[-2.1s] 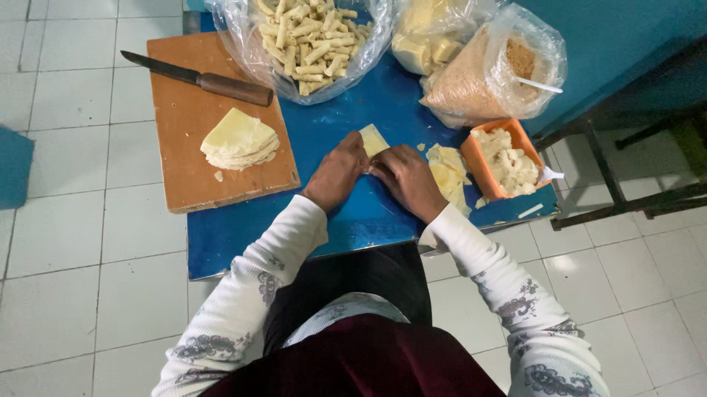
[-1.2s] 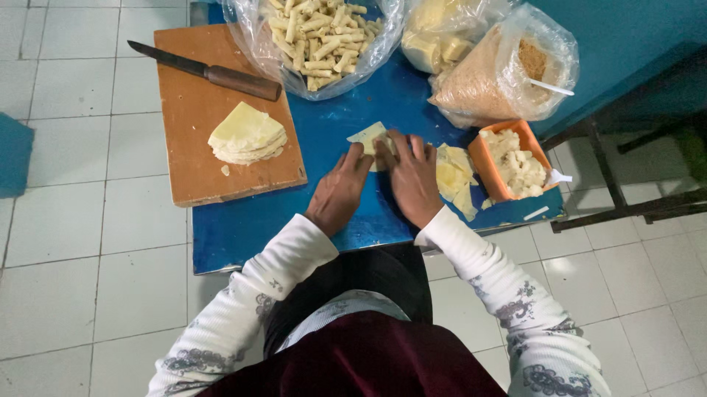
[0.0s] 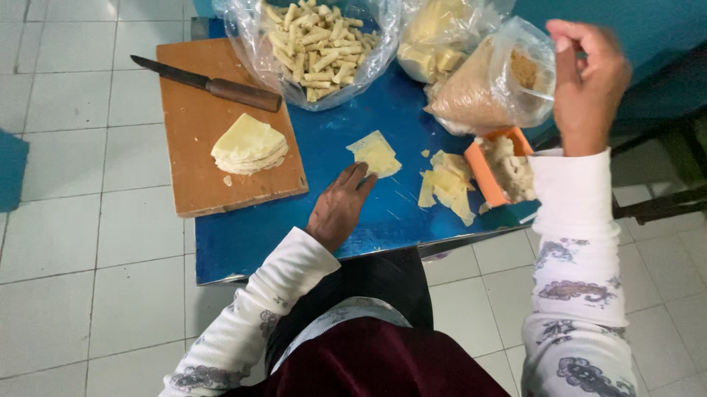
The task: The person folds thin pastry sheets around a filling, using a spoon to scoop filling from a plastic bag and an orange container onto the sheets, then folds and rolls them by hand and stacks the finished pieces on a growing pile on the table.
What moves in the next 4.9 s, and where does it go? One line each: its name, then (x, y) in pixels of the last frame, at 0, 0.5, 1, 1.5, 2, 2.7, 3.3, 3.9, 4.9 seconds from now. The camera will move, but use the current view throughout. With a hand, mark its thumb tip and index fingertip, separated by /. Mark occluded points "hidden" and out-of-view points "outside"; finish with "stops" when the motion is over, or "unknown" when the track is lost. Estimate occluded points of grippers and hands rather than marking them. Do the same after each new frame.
white plastic spoon: (538, 95) (527, 98) (541, 84) (528, 110) (551, 94) (552, 100) (555, 94) (399, 163) (407, 151)
left hand: (356, 193)/(372, 171) (352, 193)/(370, 172) (351, 193)/(369, 172) (360, 177)/(350, 162) (357, 170)/(358, 164) (362, 169)/(354, 151) (361, 171)/(356, 138) (358, 168)/(361, 127) (364, 164)/(349, 123)
right hand: (556, 32)/(547, 21) (538, 98)/(544, 92) (553, 96)/(551, 88) (543, 111)/(540, 105) (570, 103)/(568, 94) (570, 104)/(570, 95) (578, 108)/(576, 100) (426, 165)/(420, 159) (437, 153)/(433, 150)

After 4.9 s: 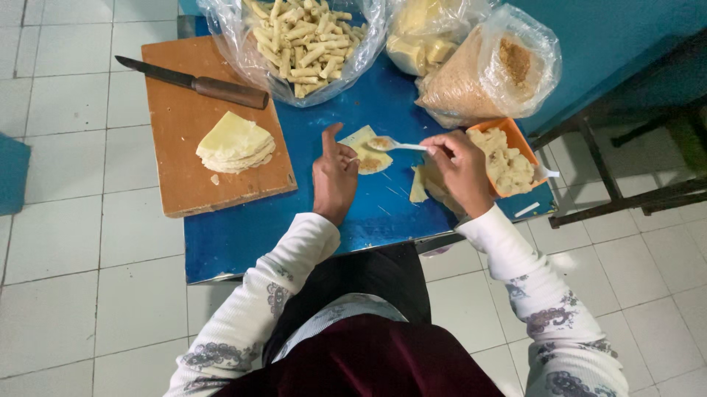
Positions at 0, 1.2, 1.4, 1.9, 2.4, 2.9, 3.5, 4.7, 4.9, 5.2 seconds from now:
white plastic spoon: (400, 146) (522, 85) stops
thin pastry sheet: (366, 152) (366, 152) (365, 151) (367, 150) (365, 150) (367, 147) (368, 148) (361, 139) (365, 135) (382, 125)
left hand: (357, 160)/(341, 119) (357, 163)/(347, 123) (357, 162)/(347, 123) (358, 164)/(353, 121) (370, 175)/(366, 147) (362, 150)/(366, 147) (370, 147)/(369, 146) (361, 163)/(354, 136) stops
right hand: (431, 147)/(427, 144) (392, 157)/(396, 154) (390, 157)/(395, 153) (386, 156)/(385, 150) (383, 168)/(379, 161) (371, 150)/(373, 144) (369, 165)/(372, 156) (374, 145)/(360, 116) (374, 136)/(350, 102) (371, 121)/(364, 93)

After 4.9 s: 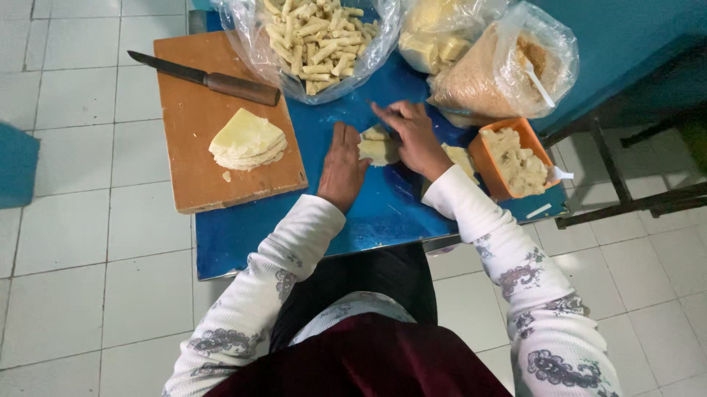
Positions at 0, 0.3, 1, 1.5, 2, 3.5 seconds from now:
white plastic spoon: (539, 87) (539, 87) (531, 78) (532, 98) (525, 102) (541, 70)
thin pastry sheet: (376, 133) (392, 123) hidden hidden hidden hidden
thin pastry sheet: (378, 152) (378, 152) (386, 147) (373, 187) (366, 190) (366, 190)
left hand: (372, 160)/(361, 134) (373, 158)/(362, 130) (380, 122)/(378, 112) (354, 181)/(355, 176) (352, 202)/(346, 174) (364, 213)/(355, 195)
right hand: (384, 134)/(360, 99) (381, 118)/(374, 90) (540, 80)/(547, 78) (543, 99)/(540, 94) (541, 124)/(536, 114) (555, 86)/(551, 76)

